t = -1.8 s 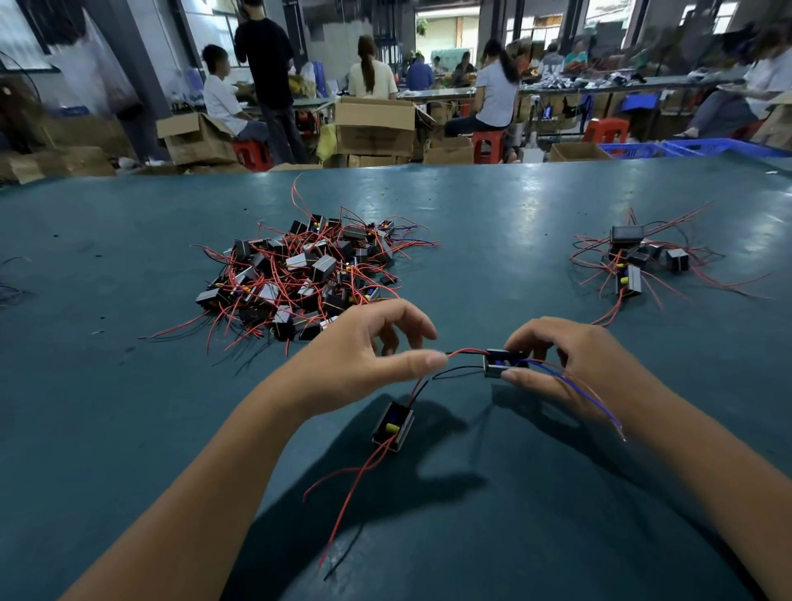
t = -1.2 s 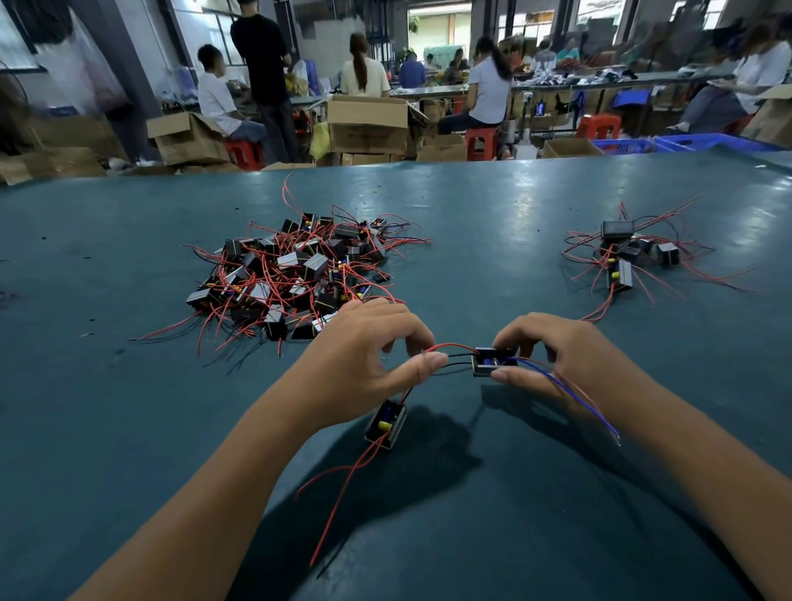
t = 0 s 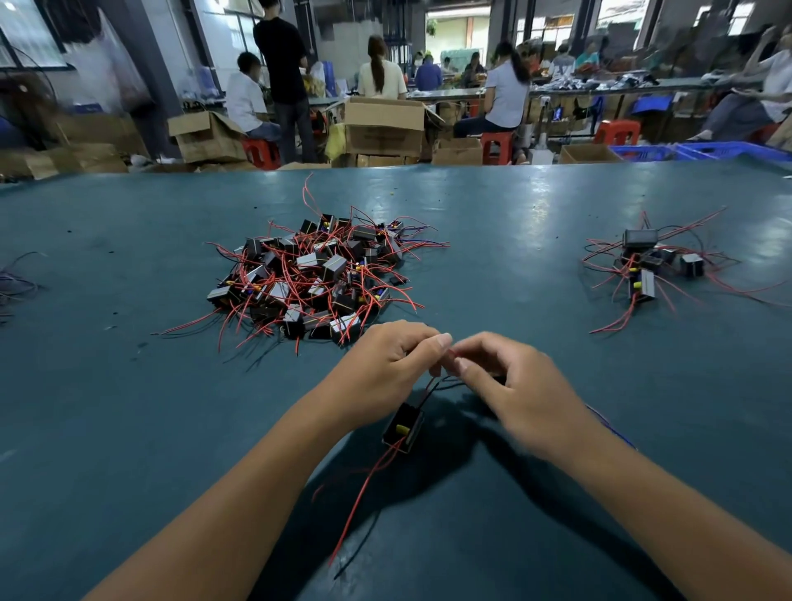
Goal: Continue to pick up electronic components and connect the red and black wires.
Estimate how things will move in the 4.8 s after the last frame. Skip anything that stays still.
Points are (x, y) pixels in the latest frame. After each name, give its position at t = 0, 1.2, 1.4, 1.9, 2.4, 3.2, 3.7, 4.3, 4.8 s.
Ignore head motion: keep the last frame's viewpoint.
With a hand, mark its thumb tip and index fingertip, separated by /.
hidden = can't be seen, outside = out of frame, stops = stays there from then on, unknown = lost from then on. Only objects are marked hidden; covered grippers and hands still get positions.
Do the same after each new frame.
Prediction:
black component with blue and brown wires: hidden (518, 440) (520, 438) (525, 432) (531, 426) (540, 428) (545, 430) (550, 438) (555, 445)
left hand: (446, 334)/(452, 369) (456, 344)/(450, 364) (457, 342)/(447, 367) (464, 350)/(455, 373) (469, 360)/(464, 359) (471, 363)/(468, 369) (480, 363)/(469, 371) (475, 382)/(462, 399) (465, 388)/(475, 377)
right hand: (452, 363)/(442, 359) (464, 365)/(466, 370) (467, 361)/(471, 369) (477, 368)/(481, 375) (478, 367)/(485, 377) (484, 371)/(486, 380) (480, 372)/(491, 383) (488, 386)/(492, 393) (493, 384)/(490, 398)

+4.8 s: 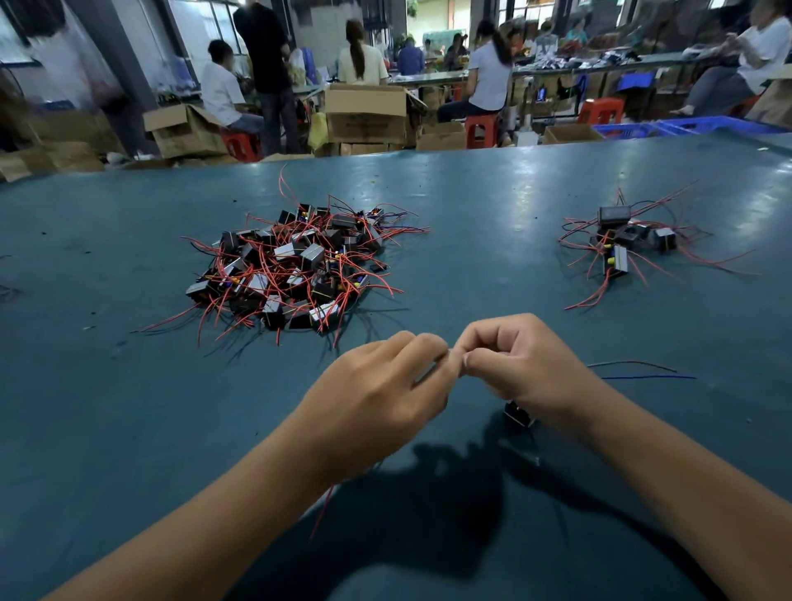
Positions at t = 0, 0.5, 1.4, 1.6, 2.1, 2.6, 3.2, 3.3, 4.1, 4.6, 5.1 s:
black component with long red wires: (383, 411) (383, 411) (383, 411) (383, 411) (383, 411) (383, 411) (401, 409) stops
left hand: (434, 364)/(444, 354) (437, 355)/(432, 366) (441, 361)/(434, 364) (455, 355)/(434, 366) (453, 371)/(457, 377) (405, 336)/(399, 347) (422, 368)/(423, 386) (428, 367)/(427, 380) (429, 363)/(421, 374) (429, 373)/(419, 375) (428, 371)/(419, 378)
right hand: (461, 359)/(458, 373) (463, 360)/(464, 371) (466, 363)/(465, 373) (469, 366)/(468, 377) (467, 367)/(468, 376) (449, 359)/(456, 368) (456, 348)/(456, 363) (459, 342)/(457, 362) (439, 351)/(441, 363) (431, 354)/(435, 363) (424, 358)/(429, 366)

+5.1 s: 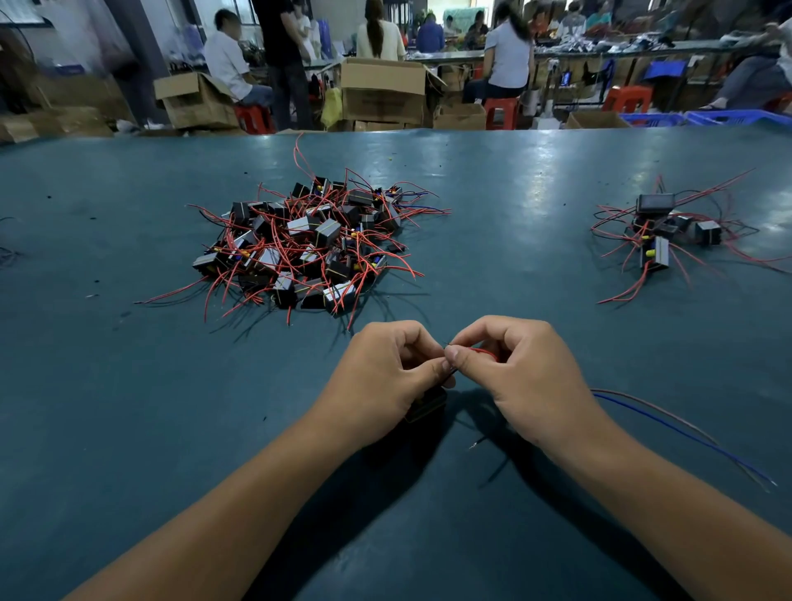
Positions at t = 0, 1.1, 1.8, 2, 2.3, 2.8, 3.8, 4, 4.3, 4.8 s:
left hand: (450, 362)/(441, 370) (443, 339)/(436, 349) (434, 339)/(433, 369) (418, 349)/(430, 332) (433, 358)/(435, 347) (436, 361)/(436, 348) (438, 347)/(426, 371) (441, 347)/(434, 373) (434, 357)/(441, 341) (443, 353)/(437, 346)
right hand: (447, 348)/(453, 357) (446, 353)/(449, 362) (439, 357)/(444, 361) (443, 355)/(445, 362) (441, 361)/(443, 367) (440, 363)/(444, 371) (441, 361)/(443, 365) (442, 362)/(442, 366) (449, 359)/(451, 366) (446, 363)/(453, 371)

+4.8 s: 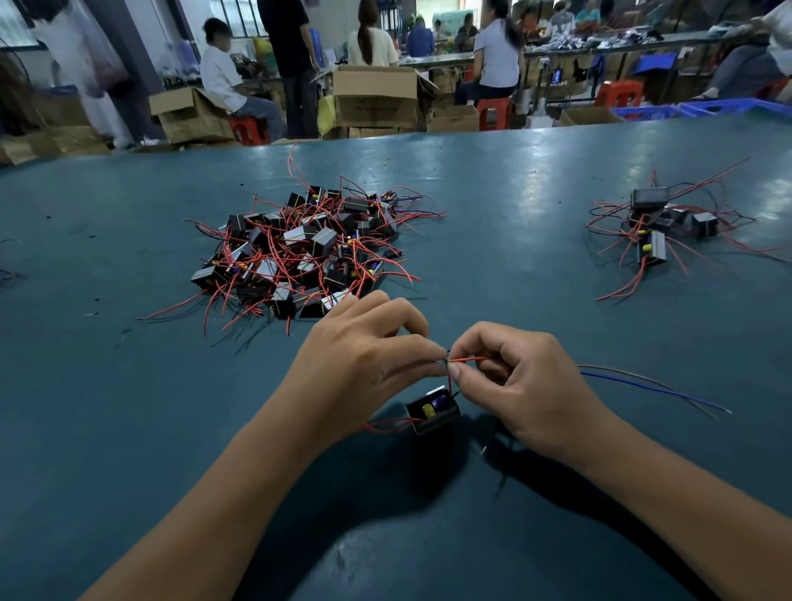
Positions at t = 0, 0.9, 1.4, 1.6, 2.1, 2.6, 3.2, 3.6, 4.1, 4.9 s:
black component with long red wires: (433, 410) (433, 413) (434, 412) (434, 411) (421, 408) (418, 397) (416, 399) (420, 398) (421, 400) (428, 403)
left hand: (444, 357)/(437, 350) (450, 359)/(439, 375) (440, 353)/(432, 382) (439, 351)/(432, 379) (448, 375)/(441, 384) (426, 382)/(431, 371) (440, 376)/(414, 368) (436, 417)/(422, 379) (458, 371)/(448, 374) (448, 369)/(435, 362)
right hand: (447, 366)/(454, 375) (447, 370)/(447, 374) (446, 370)/(445, 374) (446, 366)/(448, 371) (455, 347)/(465, 358) (498, 313)/(499, 302) (474, 409)/(466, 403) (467, 351)/(473, 363) (466, 355)/(455, 353) (456, 356)/(451, 365)

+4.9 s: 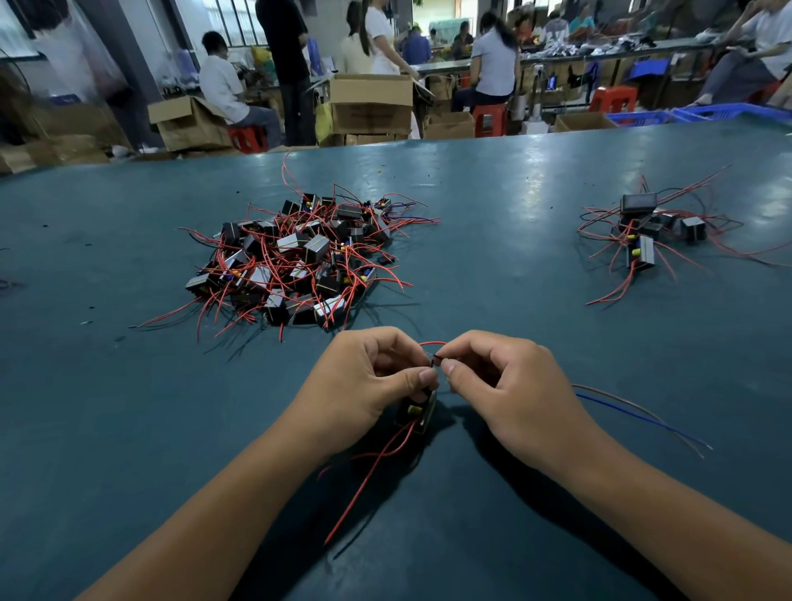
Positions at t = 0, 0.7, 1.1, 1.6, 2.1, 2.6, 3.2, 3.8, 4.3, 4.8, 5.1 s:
black component with long red wires: (417, 409) (418, 412) (419, 409) (421, 409) (421, 410) (420, 415) (426, 418) (428, 418) (426, 426) (429, 417) (435, 420)
left hand: (436, 375)/(424, 368) (437, 379)/(420, 360) (435, 359)/(428, 369) (425, 354)/(417, 385) (416, 374)/(423, 368) (431, 373)/(430, 368) (420, 368)/(418, 393) (430, 376)/(426, 366) (431, 376)/(430, 366) (431, 359)/(426, 369) (428, 357)/(422, 376)
right hand: (444, 362)/(439, 371) (435, 365)/(439, 376) (435, 371)/(434, 379) (433, 375)/(433, 380) (437, 375)/(440, 382) (438, 382)/(436, 387) (430, 380)/(430, 383) (438, 376)/(440, 382) (434, 377)/(436, 385) (437, 371)/(439, 377) (433, 371)/(433, 374)

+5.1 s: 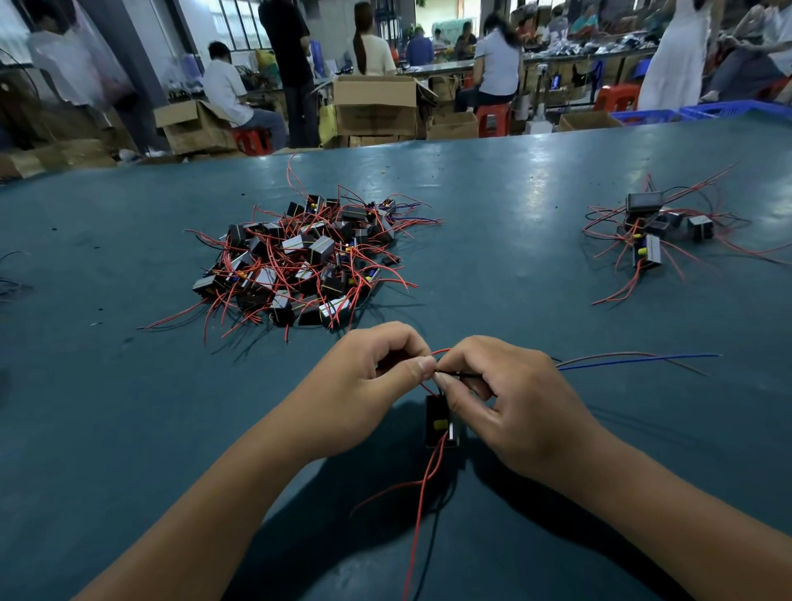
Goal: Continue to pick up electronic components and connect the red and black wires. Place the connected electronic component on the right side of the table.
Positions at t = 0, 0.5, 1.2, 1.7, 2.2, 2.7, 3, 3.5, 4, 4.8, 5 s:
black component with long red wires: (441, 421) (443, 417) (434, 408) (409, 397) (407, 397) (401, 385) (442, 360) (439, 371) (438, 366) (615, 224) (663, 218)
black component with blue and brown wires: hidden hidden hidden (516, 396) (513, 396) (527, 376) (478, 361) (472, 376) (460, 368) (639, 221) (689, 227)
left hand: (433, 359)/(428, 377) (424, 358)/(421, 381) (448, 370)/(439, 371) (433, 384)/(426, 378) (425, 379)/(427, 377) (423, 391)/(411, 380) (447, 361)/(447, 353) (460, 371)/(434, 362) (457, 357)/(431, 372) (420, 311)/(419, 352) (403, 311)/(399, 344)
right hand: (438, 373)/(439, 375) (435, 371)/(438, 376) (452, 354)/(454, 369) (478, 337)/(482, 347) (473, 345)/(483, 357) (491, 395)/(512, 375) (464, 343)/(471, 337) (457, 361)/(491, 361) (440, 382)/(461, 354) (618, 222)/(677, 186) (537, 223)/(550, 195)

